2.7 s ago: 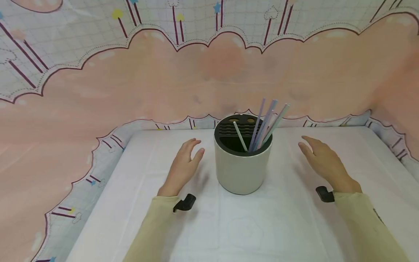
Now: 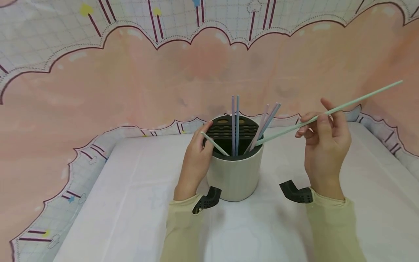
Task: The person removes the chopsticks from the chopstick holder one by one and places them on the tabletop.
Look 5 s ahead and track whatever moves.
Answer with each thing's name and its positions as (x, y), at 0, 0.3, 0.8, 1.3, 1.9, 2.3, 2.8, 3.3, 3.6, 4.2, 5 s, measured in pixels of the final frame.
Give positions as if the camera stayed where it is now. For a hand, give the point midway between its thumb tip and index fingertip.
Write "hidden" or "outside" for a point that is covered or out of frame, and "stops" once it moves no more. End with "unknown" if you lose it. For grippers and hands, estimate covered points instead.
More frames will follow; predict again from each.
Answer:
pale green chopstick: (329, 112) (321, 117) (289, 133) (274, 159) (274, 166) (274, 169) (268, 171) stops
light blue chopstick: (262, 131) (262, 131) (262, 131) (262, 131) (262, 131) (262, 131) (262, 131) (262, 131) (262, 131) (261, 133) (271, 126)
right hand: (316, 108) (320, 108) (283, 126) (269, 147) (270, 157) (271, 155) (270, 133) (268, 124) (259, 126) (247, 141) (258, 132)

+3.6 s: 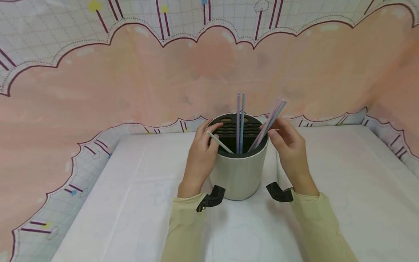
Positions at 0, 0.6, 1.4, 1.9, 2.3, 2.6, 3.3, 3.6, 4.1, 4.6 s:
light blue chopstick: (268, 129) (266, 133) (276, 126) (305, 121) (326, 118) (332, 120) (294, 133) (280, 152) (274, 168) (274, 174)
right hand: (264, 125) (251, 140) (263, 131) (294, 120) (322, 116) (332, 116) (292, 122) (276, 133) (268, 154) (268, 160)

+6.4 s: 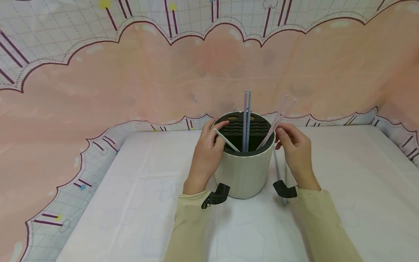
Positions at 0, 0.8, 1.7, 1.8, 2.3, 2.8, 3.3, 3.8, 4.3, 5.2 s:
pink chopstick: (276, 125) (269, 131) (287, 122) (289, 122) (320, 117) (344, 115) (342, 118) (304, 129) (283, 147) (276, 163)
right hand: (271, 129) (255, 140) (274, 127) (274, 127) (303, 117) (340, 109) (343, 109) (302, 116) (276, 131) (272, 151)

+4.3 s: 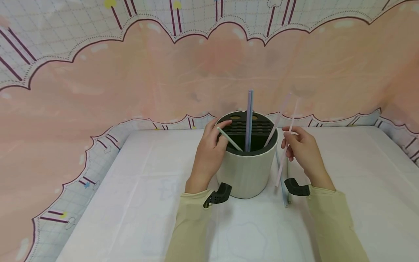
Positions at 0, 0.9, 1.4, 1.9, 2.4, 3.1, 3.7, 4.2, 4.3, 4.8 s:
pink chopstick: (287, 146) (279, 163) (280, 169) stops
right hand: (279, 131) (274, 151) (273, 158) (273, 155) (275, 129) (269, 127) (262, 132) (260, 140) (260, 143) (264, 135)

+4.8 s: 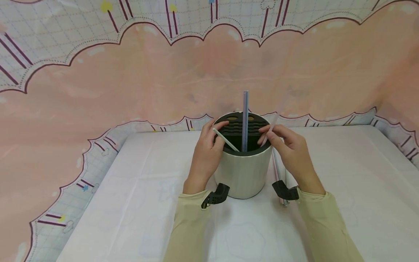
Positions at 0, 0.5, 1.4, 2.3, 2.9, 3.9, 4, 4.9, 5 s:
pink chopstick: (273, 124) (278, 119) (286, 114) (287, 114) (290, 113) (326, 108) (329, 109) (289, 133) (287, 136)
right hand: (260, 134) (264, 124) (276, 115) (277, 115) (279, 114) (319, 105) (324, 104) (285, 120) (282, 123)

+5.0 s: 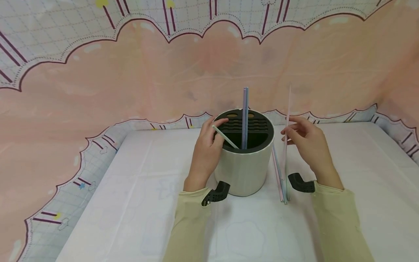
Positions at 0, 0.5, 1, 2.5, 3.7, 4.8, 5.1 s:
pink chopstick: (287, 135) (284, 148) (287, 155) (289, 168) (291, 170) (288, 165) (288, 167)
right hand: (282, 122) (279, 131) (279, 137) (276, 158) (280, 160) (278, 155) (276, 155)

